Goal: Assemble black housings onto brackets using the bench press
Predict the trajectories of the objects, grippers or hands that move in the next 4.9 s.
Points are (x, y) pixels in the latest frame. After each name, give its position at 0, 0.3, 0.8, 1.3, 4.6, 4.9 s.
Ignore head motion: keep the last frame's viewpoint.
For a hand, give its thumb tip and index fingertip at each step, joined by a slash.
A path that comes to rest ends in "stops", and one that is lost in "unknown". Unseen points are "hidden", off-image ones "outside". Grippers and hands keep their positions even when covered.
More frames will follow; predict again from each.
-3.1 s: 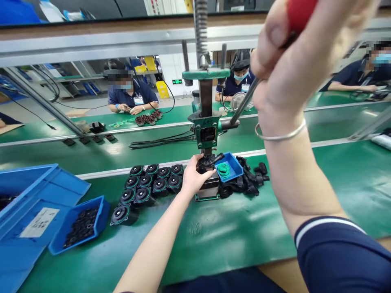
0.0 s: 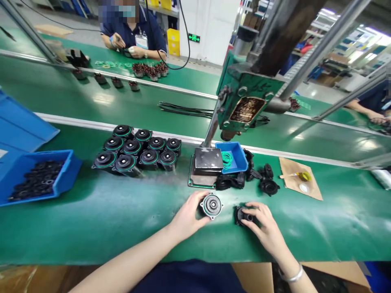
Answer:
black bracket with green ring: (211, 205) (203, 204) (198, 203) (199, 204) (224, 156) (222, 159)
black housing with spout: (244, 216) (220, 205) (210, 203) (210, 203) (228, 150) (226, 151)
left hand: (210, 217)/(209, 193) (210, 217)/(209, 195) (209, 217)/(208, 195) (209, 218)/(208, 195) (224, 158)/(214, 139) (223, 159)/(216, 140)
right hand: (246, 219)/(245, 212) (222, 206)/(224, 200) (210, 208)/(212, 200) (210, 208)/(212, 200) unknown

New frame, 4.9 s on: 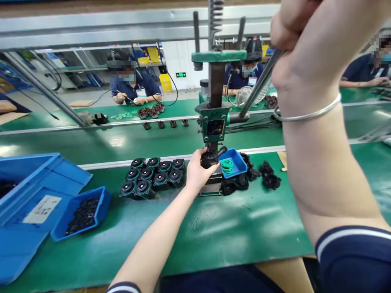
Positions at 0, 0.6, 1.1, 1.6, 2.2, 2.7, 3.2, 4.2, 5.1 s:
black bracket with green ring: (209, 163) (201, 166) (200, 221) (273, 216) (384, 185) hidden hidden hidden hidden
black housing with spout: (212, 156) (204, 160) (206, 219) (281, 215) outside hidden hidden hidden hidden
black bracket with green ring: (175, 176) (175, 176) (175, 176) (175, 176) (177, 175) (188, 203) (211, 211) (208, 214) (208, 214)
black housing with spout: hidden hidden hidden hidden hidden (234, 203) (228, 215) (209, 207) (210, 207)
left hand: (217, 164)/(207, 150) (217, 171)/(211, 152) (217, 219)/(215, 202) (236, 226)/(225, 198) (181, 178)/(177, 164) (193, 211)/(189, 191) (215, 222)/(206, 196) (215, 221)/(207, 200) (215, 221)/(206, 200)

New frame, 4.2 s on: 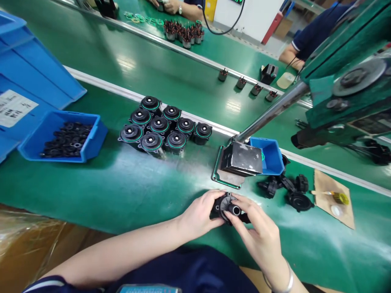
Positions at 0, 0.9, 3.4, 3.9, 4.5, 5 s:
black bracket with green ring: (219, 208) (220, 208) (259, 156) (260, 156) (264, 160) (257, 239)
black housing with spout: (232, 209) (232, 209) (267, 150) (270, 151) (275, 155) (264, 236)
left hand: (226, 219)/(226, 194) (226, 219)/(226, 194) (270, 167)/(270, 140) (274, 171)/(268, 143) (275, 177)/(270, 146) (250, 244)/(264, 226)

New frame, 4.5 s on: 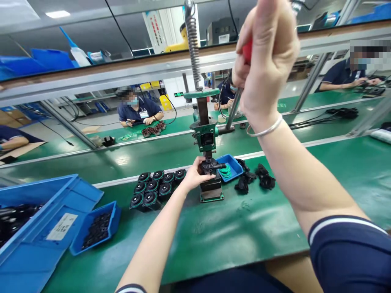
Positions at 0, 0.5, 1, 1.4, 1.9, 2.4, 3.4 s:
press lever with red knob: (238, 94) (226, 83) (226, 83) (226, 83) (226, 83) (226, 83) hidden
black bracket with green ring: (207, 170) (239, 222) (361, 185) hidden hidden hidden hidden
black housing with spout: (210, 164) (242, 217) (375, 182) hidden hidden hidden hidden
black bracket with green ring: (180, 175) (180, 175) (180, 175) (185, 186) (191, 202) (218, 211) (214, 215)
black housing with spout: (268, 182) (268, 182) (268, 182) (268, 183) (269, 201) (250, 209) (219, 208)
left hand: (216, 175)/(207, 161) (245, 233)/(240, 210) (184, 174)/(180, 161) (189, 191)/(188, 176) (195, 208)/(193, 188) (222, 223)/(212, 197) (222, 222)/(214, 202)
right hand: (273, 2)/(246, 4) (238, 226)/(240, 209) (347, 176)/(374, 176) (263, 186)/(268, 174) (260, 208)/(264, 192) (249, 210)/(249, 204) (216, 210)/(215, 203)

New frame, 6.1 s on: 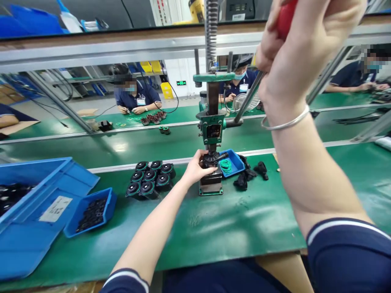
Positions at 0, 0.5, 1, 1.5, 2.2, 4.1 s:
press lever with red knob: (254, 85) (241, 80) (241, 80) (241, 80) (241, 80) hidden
black bracket with green ring: (208, 164) (240, 223) (360, 187) (360, 186) hidden hidden
black housing with spout: (211, 158) (247, 218) (372, 183) hidden hidden hidden
black bracket with green ring: (163, 181) (163, 181) (165, 179) (206, 205) (218, 207) (208, 163)
black housing with spout: (241, 183) (241, 183) (241, 183) (243, 179) (241, 204) (212, 158)
left hand: (218, 168)/(209, 154) (245, 240)/(241, 209) (171, 177)/(165, 167) (211, 217)/(207, 192) (221, 218)/(213, 197) (216, 168)/(210, 154)
right hand: outside (243, 226)/(243, 209) (348, 176)/(352, 168) (240, 185)/(236, 183) (241, 204)/(242, 200) unknown

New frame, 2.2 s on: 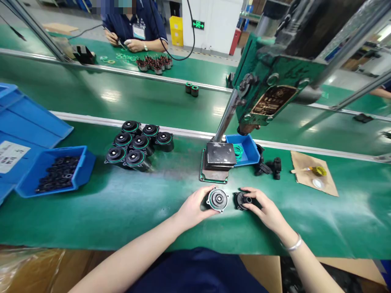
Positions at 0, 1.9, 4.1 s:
black bracket with green ring: (218, 199) (227, 150) (233, 153)
black housing with spout: (243, 200) (232, 143) (237, 144)
left hand: (219, 213)/(215, 188) (233, 158)/(229, 136) (234, 160)/(231, 137)

